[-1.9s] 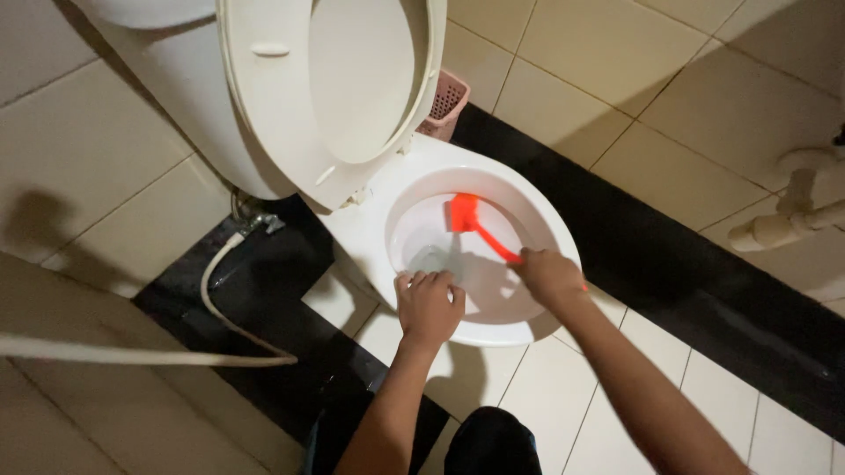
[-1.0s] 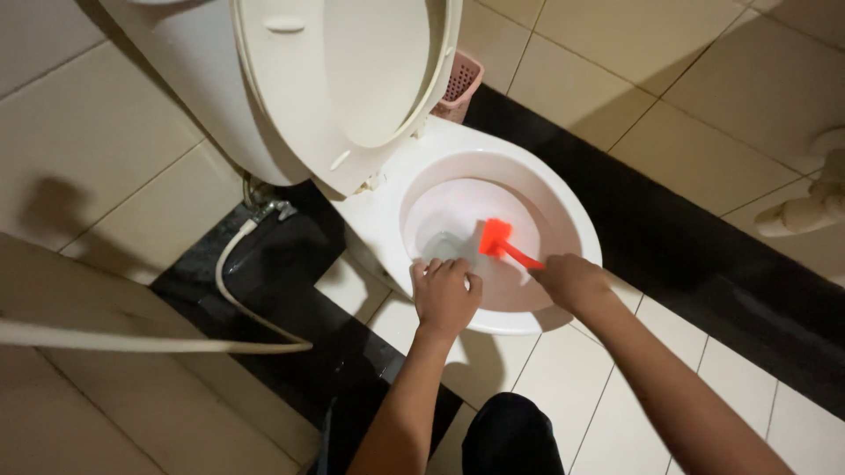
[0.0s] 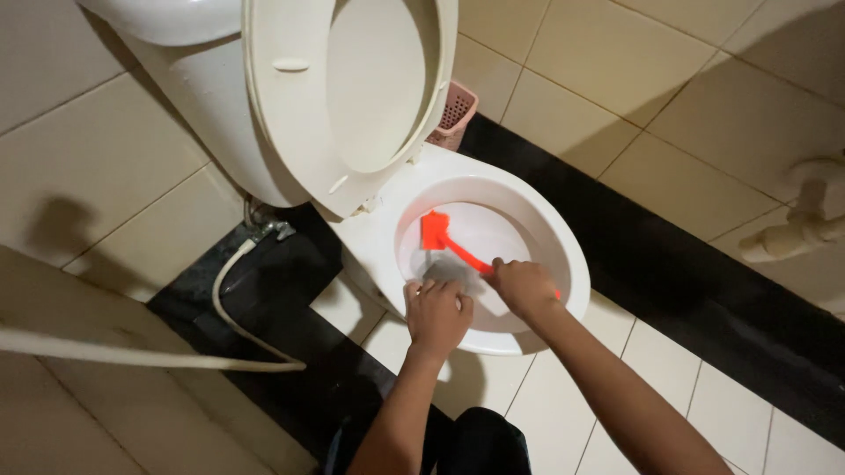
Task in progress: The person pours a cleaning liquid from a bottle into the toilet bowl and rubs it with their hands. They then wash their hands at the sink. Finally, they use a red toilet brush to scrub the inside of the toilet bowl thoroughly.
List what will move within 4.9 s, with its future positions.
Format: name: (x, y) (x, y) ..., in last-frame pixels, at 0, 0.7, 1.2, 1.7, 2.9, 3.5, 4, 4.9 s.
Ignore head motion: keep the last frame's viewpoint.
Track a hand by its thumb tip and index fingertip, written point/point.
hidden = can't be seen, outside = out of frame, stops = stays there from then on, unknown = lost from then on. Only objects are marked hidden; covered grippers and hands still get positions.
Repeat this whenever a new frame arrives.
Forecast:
red toilet brush: (471, 261) (547, 314) (499, 306) (493, 297) (528, 277) (483, 274) (511, 278) (501, 261)
right hand: (485, 277)/(504, 274) (559, 318)/(581, 329) (514, 309)/(516, 321) (502, 297)/(523, 324) (549, 301)/(553, 299) (489, 286)/(510, 296) (520, 294)/(542, 301) (505, 277)/(528, 284)

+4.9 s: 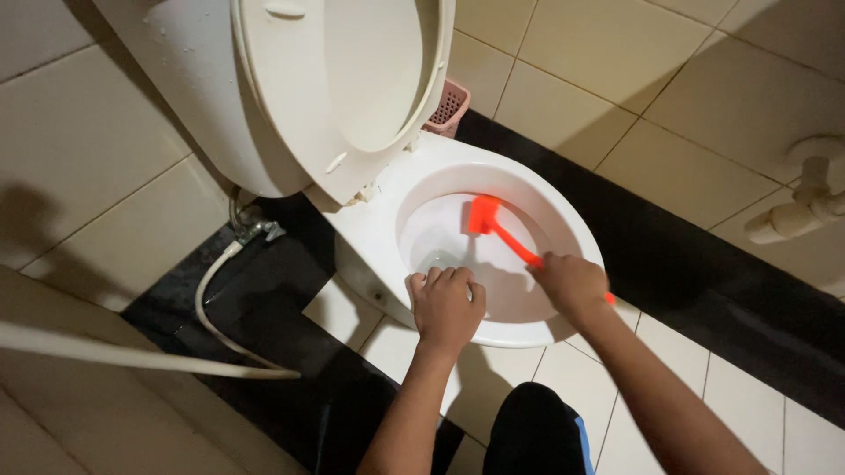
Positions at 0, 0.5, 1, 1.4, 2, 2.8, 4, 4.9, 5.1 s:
red toilet brush: (520, 251) (558, 266) (556, 271) (592, 301) (542, 305) (503, 303) (537, 284) (497, 259) (498, 275)
left hand: (471, 281)/(470, 285) (473, 280)/(473, 283) (477, 283)/(477, 284) (479, 292)/(477, 291) (477, 293)/(476, 294) (484, 302)/(479, 301) (482, 291)/(479, 267) stops
right hand: (527, 268)/(551, 273) (569, 283)/(593, 293) (567, 287)/(589, 296) (609, 302)/(662, 324) (559, 299)/(574, 330) (511, 307)/(544, 334) (552, 280)/(589, 298) (510, 268)/(532, 289) (511, 282)/(530, 299)

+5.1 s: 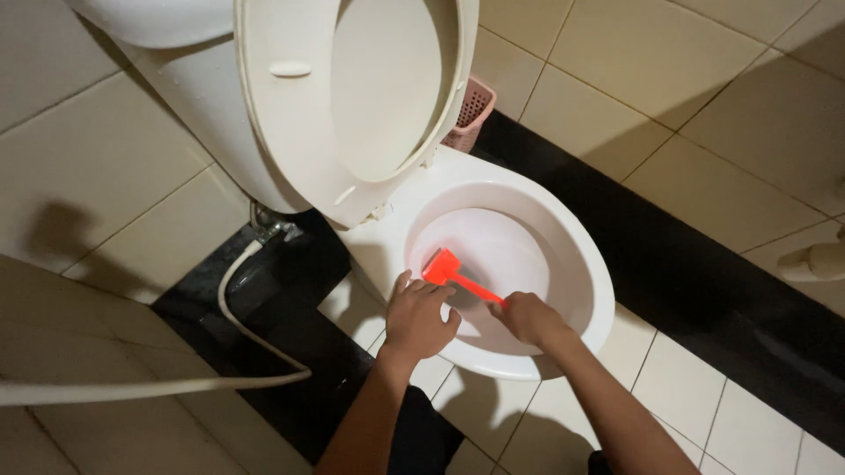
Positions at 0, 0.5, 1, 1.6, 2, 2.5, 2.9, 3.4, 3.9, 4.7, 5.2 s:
red toilet brush: (479, 292) (503, 270) (490, 269) (550, 308) (549, 324) (530, 306) (568, 297) (541, 292) (527, 299) (501, 278) (527, 288)
left hand: (453, 309)/(451, 289) (453, 306)/(451, 290) (452, 308)/(450, 290) (455, 303)/(453, 288) (450, 301)/(449, 286) (459, 301)/(458, 287) (493, 295)/(483, 282) (490, 299)/(489, 293) (478, 304)/(480, 299) (477, 313)/(474, 299) (495, 302)/(489, 288)
right hand: (490, 301)/(511, 319) (508, 284)/(530, 303) (499, 285)/(521, 299) (558, 315)/(588, 329) (566, 326)/(594, 352) (567, 315)/(551, 317) (589, 298)/(630, 314) (552, 293)/(593, 311) (542, 302)/(575, 329) (508, 287)/(534, 307) (547, 291)/(581, 312)

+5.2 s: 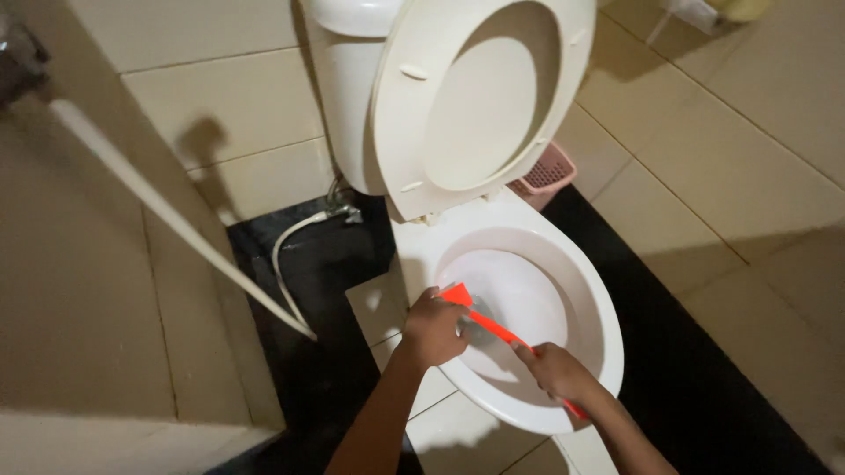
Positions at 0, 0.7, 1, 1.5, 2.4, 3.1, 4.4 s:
red toilet brush: (500, 332) (507, 335) (506, 333) (515, 351) (509, 342) (511, 338) (523, 338)
right hand: (516, 343)/(539, 377) (519, 345)/(545, 375) (518, 346)/(541, 378) (532, 358)/(549, 382) (517, 345)/(546, 375) (544, 366)/(524, 346) (532, 356)/(549, 358)

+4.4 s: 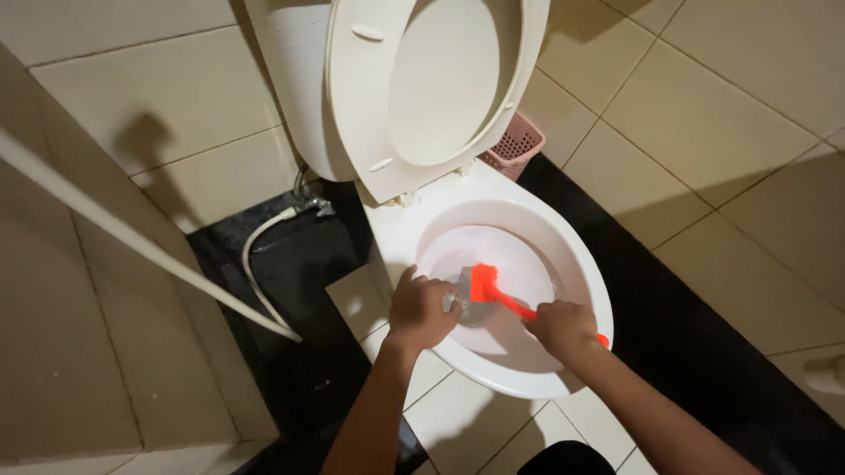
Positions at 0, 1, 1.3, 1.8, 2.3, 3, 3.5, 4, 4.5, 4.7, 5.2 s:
red toilet brush: (518, 309) (546, 334) (563, 327) (501, 284) (535, 324) (734, 449) outside outside outside outside outside
left hand: (458, 304)/(455, 291) (457, 305)/(455, 298) (455, 308)/(456, 301) (457, 298)/(460, 293) (493, 309)/(468, 262) outside outside outside outside outside outside
right hand: (529, 325)/(546, 325) (549, 348)/(573, 360) (577, 355)/(586, 352) (508, 308)/(534, 319) (552, 342)/(583, 365) outside outside outside outside outside unknown

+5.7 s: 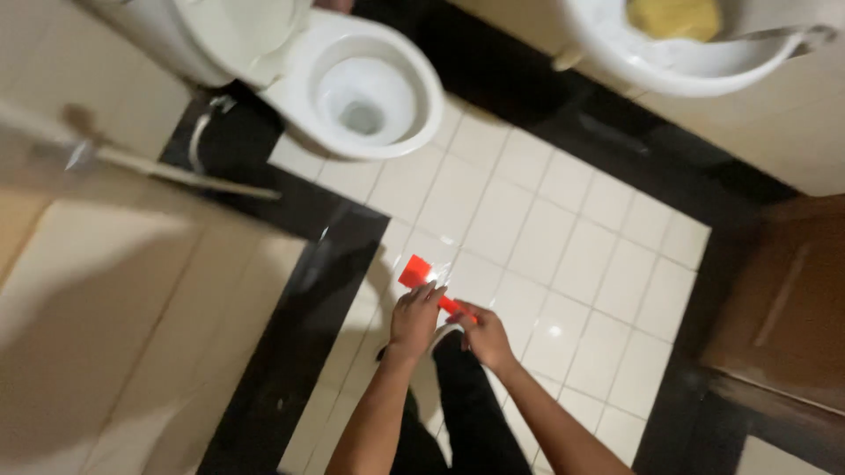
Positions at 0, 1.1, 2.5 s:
red toilet brush: (442, 301) (323, 333) (293, 310)
left hand: (432, 304)/(441, 285) (328, 334)/(323, 333) (308, 327)/(301, 333)
right hand: (461, 313)/(452, 301) (338, 352)/(330, 327) (331, 333)/(325, 310)

